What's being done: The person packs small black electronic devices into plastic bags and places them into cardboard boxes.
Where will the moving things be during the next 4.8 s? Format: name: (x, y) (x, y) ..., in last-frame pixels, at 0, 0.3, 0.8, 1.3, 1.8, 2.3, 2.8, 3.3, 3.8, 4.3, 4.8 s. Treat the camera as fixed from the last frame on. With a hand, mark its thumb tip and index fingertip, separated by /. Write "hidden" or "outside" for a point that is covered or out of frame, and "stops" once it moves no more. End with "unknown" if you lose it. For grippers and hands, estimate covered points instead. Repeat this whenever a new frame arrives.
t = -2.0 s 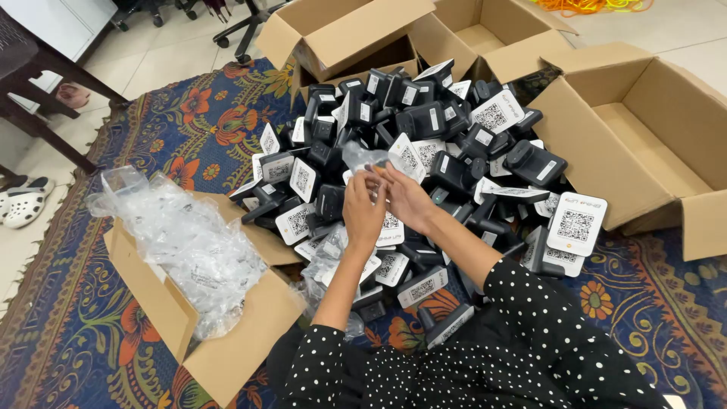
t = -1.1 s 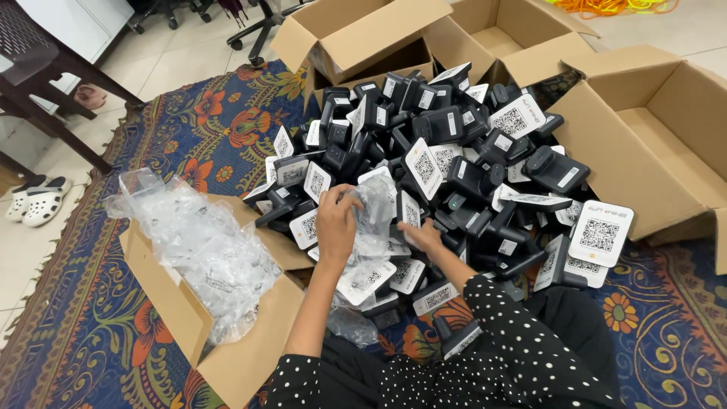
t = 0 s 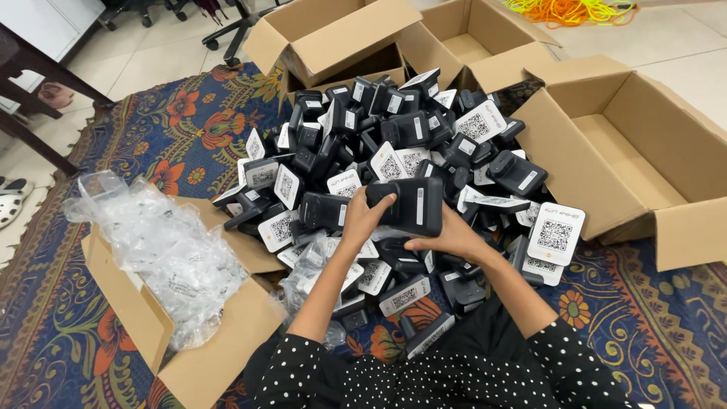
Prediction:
black device with white QR panel: (407, 207) (414, 213) (415, 210) (415, 214) (419, 210) (401, 172) (412, 183) (418, 175) (393, 220) (384, 245) (401, 255)
clear plastic bag: (386, 227) (354, 187) (383, 235) (380, 229) (351, 177) (384, 146) (399, 163) (418, 186) (409, 227) (395, 248) (399, 241)
left hand: (393, 196)/(381, 194) (397, 191)/(381, 177) (369, 192)/(384, 175) (372, 190)/(384, 170) (374, 206)/(391, 176) (409, 236)/(426, 205) (365, 191)/(352, 173) (404, 231)/(401, 231) (412, 215)/(401, 165) (393, 267)/(410, 229) (386, 233)/(383, 225)
right hand: (410, 245)/(419, 192) (423, 227)/(421, 210) (441, 219)/(430, 208) (432, 225)/(428, 214) (430, 218)/(424, 217) (433, 207)/(427, 207) (423, 206)/(423, 200) (425, 199)/(427, 198) (415, 224)/(409, 218) (408, 240)/(402, 241) (419, 220)/(418, 194)

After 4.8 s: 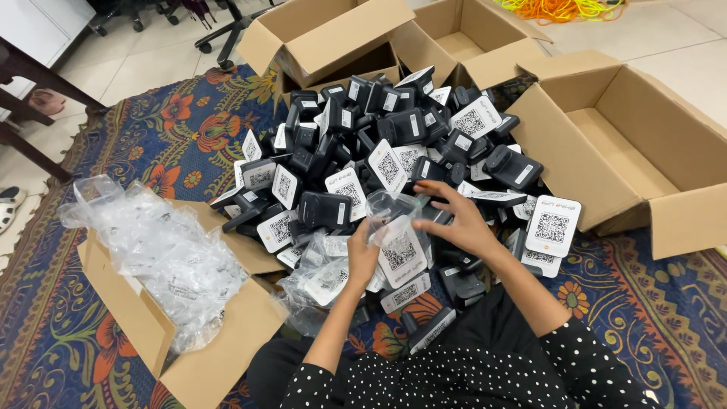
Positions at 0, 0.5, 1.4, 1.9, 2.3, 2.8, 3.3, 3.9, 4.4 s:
black device with white QR panel: (401, 250) (407, 257) (407, 268) (428, 264) (476, 258) (527, 223) (563, 234) (572, 227) (668, 177)
clear plastic bag: (399, 236) (405, 244) (405, 258) (427, 260) (477, 255) (529, 225) (567, 235) (576, 229) (669, 176)
long open cardboard box: (611, 143) (611, 143) (611, 143) (611, 143) (611, 143) (652, 160) (715, 231) (707, 238) (716, 223)
left hand: (385, 228)/(382, 220) (388, 215)/(399, 219) (390, 214)/(368, 197) (434, 241)/(416, 222) (471, 252)/(457, 227) (504, 215)/(503, 208) (537, 223)/(535, 219) (548, 221)/(551, 219) (628, 175)/(633, 173)
right hand: (418, 215)/(417, 188) (415, 211)/(421, 203) (398, 251)/(399, 224) (422, 241)/(426, 206) (469, 224)/(477, 198) (606, 221)/(633, 209) (635, 288)/(656, 270) (638, 314)/(641, 308) (674, 194)/(708, 175)

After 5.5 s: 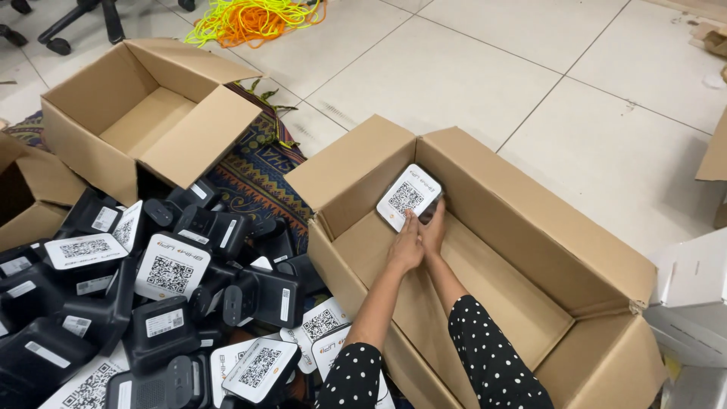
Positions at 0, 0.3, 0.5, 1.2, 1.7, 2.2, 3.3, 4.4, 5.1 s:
black device with white QR panel: (409, 199) (405, 211) (389, 215) stops
clear plastic bag: (410, 200) (406, 212) (392, 217) stops
left hand: (418, 237)/(411, 212) (392, 251)/(394, 219) (330, 299)/(331, 264) outside outside outside outside outside outside
right hand: (408, 211)/(437, 194) (395, 230)/(431, 210) (384, 250)/(430, 229) outside outside outside outside outside outside

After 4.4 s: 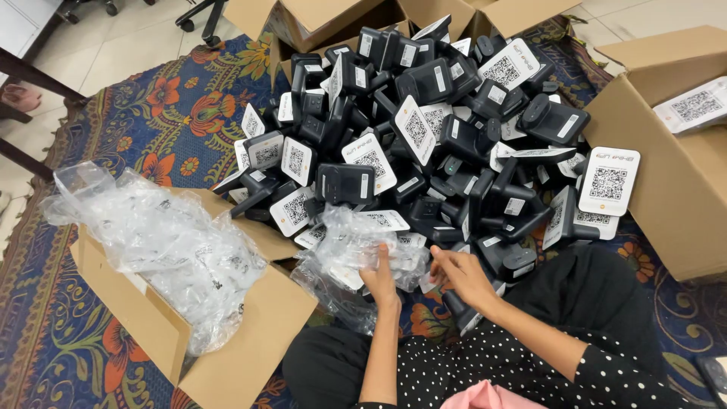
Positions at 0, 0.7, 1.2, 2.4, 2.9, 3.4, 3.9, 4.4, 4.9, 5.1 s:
black device with white QR panel: (609, 182) (609, 182) (609, 182) (582, 199) (575, 199) (564, 160) (487, 200) (471, 210) (426, 209) (422, 204)
clear plastic bag: (381, 250) (406, 238) (422, 221) (510, 218) (512, 215) (495, 209) (433, 196) (408, 190) (380, 188) (400, 189)
left hand: (385, 245)/(385, 245) (377, 251)/(382, 248) (384, 205)/(384, 205) (529, 210)/(535, 205) (540, 211)/(528, 209) (477, 195)/(483, 179) (439, 200)/(452, 172) (424, 228)/(450, 195) (464, 241)/(483, 202) (466, 243)/(485, 205)
right hand: (435, 250)/(435, 276) (444, 243)/(437, 215) (450, 261)/(461, 195) (574, 212)/(568, 211) (578, 216)/(572, 221) (579, 185)/(565, 179) (521, 205)/(510, 199) (493, 214)/(487, 210) (464, 230)/(456, 216) (459, 224)/(451, 218)

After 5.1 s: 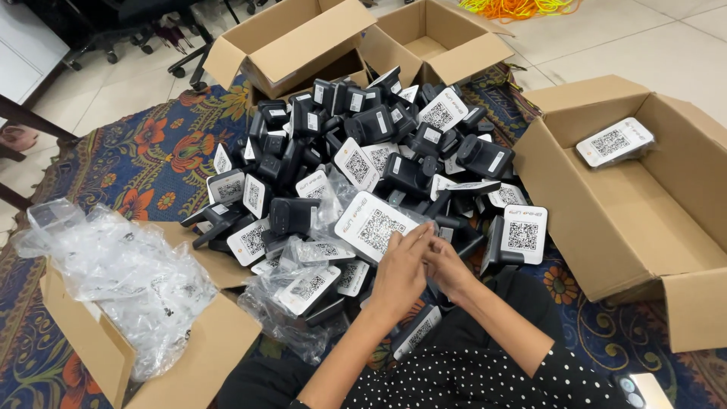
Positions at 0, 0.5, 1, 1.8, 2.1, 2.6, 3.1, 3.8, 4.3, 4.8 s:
black device with white QR panel: (378, 229) (375, 242) (404, 263) (380, 278) (380, 271) (366, 261) (462, 188) (695, 154) (667, 167) (681, 147)
clear plastic bag: (358, 216) (392, 237) (400, 242) (381, 264) (380, 259) (367, 258) (472, 185) (707, 154) (674, 167) (685, 146)
left hand: (417, 262)/(430, 226) (410, 255)/(422, 219) (375, 231)/(368, 212) (382, 259)/(383, 221) (379, 262)/(372, 230) (358, 251)/(344, 246) (422, 208)/(429, 200) (623, 212)/(640, 175) (614, 239)/(627, 207) (644, 200)/(652, 184)
right hand: (416, 247)/(409, 242) (408, 251)/(408, 249) (398, 228)/(399, 215) (394, 238)/(392, 220) (378, 236)/(384, 226) (381, 233)/(381, 227) (462, 209)/(460, 208) (661, 190)/(679, 182) (643, 195)/(650, 195) (632, 187)/(634, 188)

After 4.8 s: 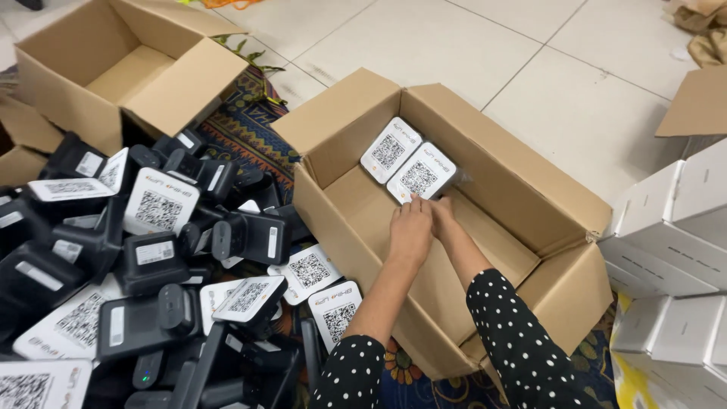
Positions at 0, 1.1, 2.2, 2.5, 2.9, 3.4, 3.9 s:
black device with white QR panel: (421, 176) hidden (261, 312) stops
clear plastic bag: (424, 177) hidden (262, 314) stops
left hand: (421, 221)/(421, 201) outside outside outside outside outside outside
right hand: (412, 195)/(415, 192) outside outside outside outside outside outside/(151, 402)

